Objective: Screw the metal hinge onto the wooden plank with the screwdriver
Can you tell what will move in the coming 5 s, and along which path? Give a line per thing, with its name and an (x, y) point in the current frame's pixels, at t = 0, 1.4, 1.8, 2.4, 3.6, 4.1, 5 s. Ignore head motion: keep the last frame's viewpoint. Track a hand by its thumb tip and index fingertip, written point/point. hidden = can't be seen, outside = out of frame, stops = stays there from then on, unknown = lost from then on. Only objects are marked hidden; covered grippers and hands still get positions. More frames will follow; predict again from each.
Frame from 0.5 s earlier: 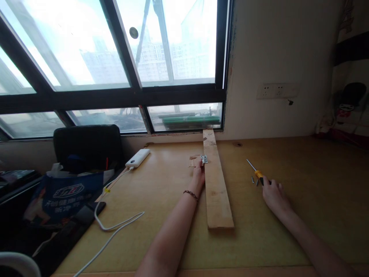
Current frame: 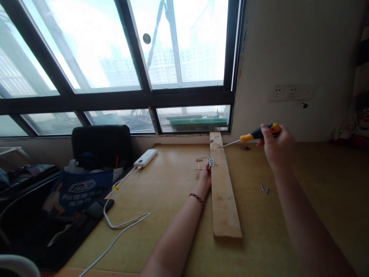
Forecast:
yellow and black screwdriver: (253, 136) (223, 144) (221, 146) (219, 146) (218, 147) (220, 146) (221, 144)
right hand: (264, 127)/(266, 129) (225, 136)/(230, 135) (220, 140)/(226, 135) (217, 143)/(224, 137) stops

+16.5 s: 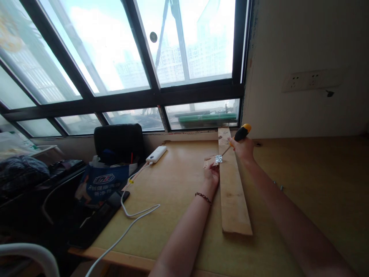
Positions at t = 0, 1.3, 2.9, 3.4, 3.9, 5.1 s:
yellow and black screwdriver: (236, 139) (257, 184) (254, 183) stops
left hand: (215, 163)/(215, 160) (216, 174)/(220, 174) (226, 179)/(228, 178) (271, 195)/(268, 197) (280, 183)/(279, 184) (203, 158)/(203, 159)
right hand: (229, 137)/(233, 140) (258, 182)/(249, 180) (279, 176)/(273, 173) (280, 187)/(279, 186) (287, 185)/(287, 184) (225, 155)/(225, 154)

